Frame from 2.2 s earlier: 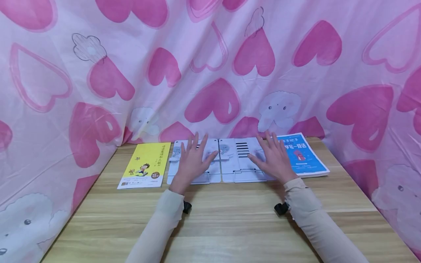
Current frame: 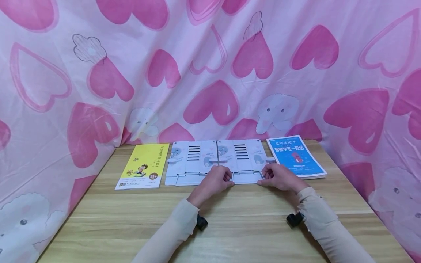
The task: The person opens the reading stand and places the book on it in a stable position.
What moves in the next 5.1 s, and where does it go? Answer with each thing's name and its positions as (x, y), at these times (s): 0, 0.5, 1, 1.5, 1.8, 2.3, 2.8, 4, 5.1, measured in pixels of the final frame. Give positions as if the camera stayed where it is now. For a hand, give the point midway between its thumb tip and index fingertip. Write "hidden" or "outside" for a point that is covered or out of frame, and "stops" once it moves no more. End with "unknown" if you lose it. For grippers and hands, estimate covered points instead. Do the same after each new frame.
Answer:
white folding reading stand: (243, 161) (243, 161) (243, 161) (242, 160) (242, 160) (242, 160) (244, 160) (246, 155) (248, 148)
left hand: (234, 183) (234, 185) (234, 185) (226, 166) (225, 160) (224, 159) (226, 157) (222, 150) (223, 145)
right hand: (261, 182) (262, 182) (263, 182) (262, 169) (265, 155) (263, 156) (263, 155) (274, 145) (277, 142)

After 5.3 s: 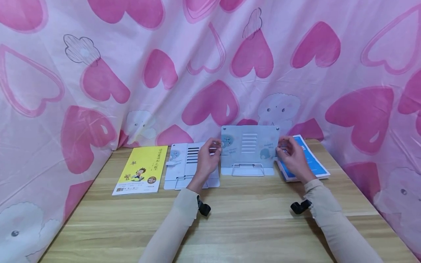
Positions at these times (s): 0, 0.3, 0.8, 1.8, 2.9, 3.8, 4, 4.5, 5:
white folding reading stand: (249, 149) (250, 151) (250, 152) (247, 154) (234, 160) (233, 164) (234, 164) (235, 162) (238, 160)
left hand: (222, 146) (222, 147) (221, 148) (221, 148) (223, 136) (233, 154) (234, 156) (234, 153) (234, 151)
right hand: (279, 144) (280, 149) (279, 154) (278, 161) (247, 175) (248, 176) (248, 179) (249, 179) (253, 173)

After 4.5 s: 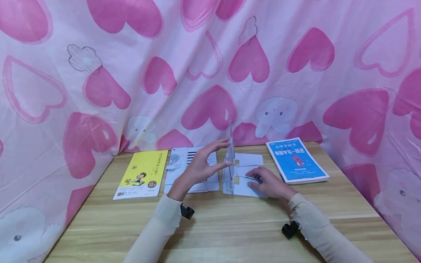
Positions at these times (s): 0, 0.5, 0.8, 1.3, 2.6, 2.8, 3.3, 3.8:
white folding reading stand: (234, 165) (236, 163) (240, 161) (249, 159) (246, 162) (246, 160) (247, 154) (250, 153)
left hand: (231, 155) (232, 154) (239, 156) (254, 166) (231, 173) (234, 175) (246, 182) (237, 165)
right hand: (248, 182) (252, 176) (252, 175) (251, 175) (241, 173) (245, 173) (262, 169) (272, 165)

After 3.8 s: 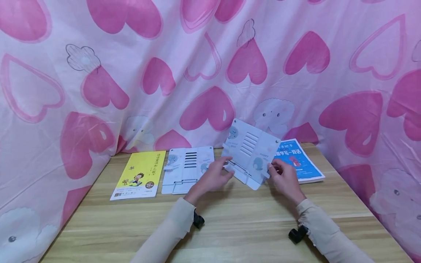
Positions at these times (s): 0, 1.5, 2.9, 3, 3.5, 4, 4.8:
left hand: (235, 165) (227, 159) (225, 161) (226, 160) (229, 156) (250, 161) (284, 180)
right hand: (269, 166) (275, 161) (274, 160) (275, 160) (278, 159) (291, 156) (312, 162)

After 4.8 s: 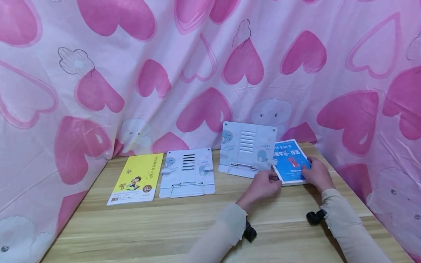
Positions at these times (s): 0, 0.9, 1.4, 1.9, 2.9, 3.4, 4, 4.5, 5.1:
blue book: (292, 161) (294, 166) (298, 168) (302, 162) (287, 142) (269, 138) (254, 135) (254, 138) (250, 142)
left hand: (283, 181) (282, 177) (286, 181) (290, 176) (264, 157) (243, 151) (231, 148) (230, 149) (229, 150)
right hand: (310, 162) (318, 169) (317, 170) unknown

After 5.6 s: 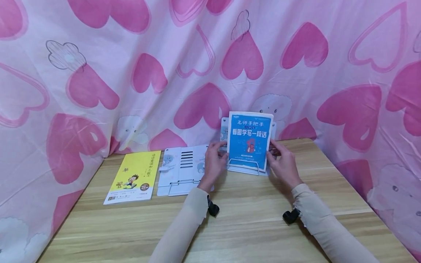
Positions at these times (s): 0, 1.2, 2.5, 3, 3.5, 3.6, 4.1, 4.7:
white folding reading stand: (247, 146) (248, 147) (260, 150) stops
blue book: (249, 141) (250, 142) (262, 145) stops
left hand: (229, 148) (229, 150) (230, 149) (208, 156) (186, 167) (183, 170) (172, 183) (174, 191)
right hand: (270, 146) (273, 145) (293, 138) (254, 147) (214, 166) (208, 169) (199, 186) (201, 192)

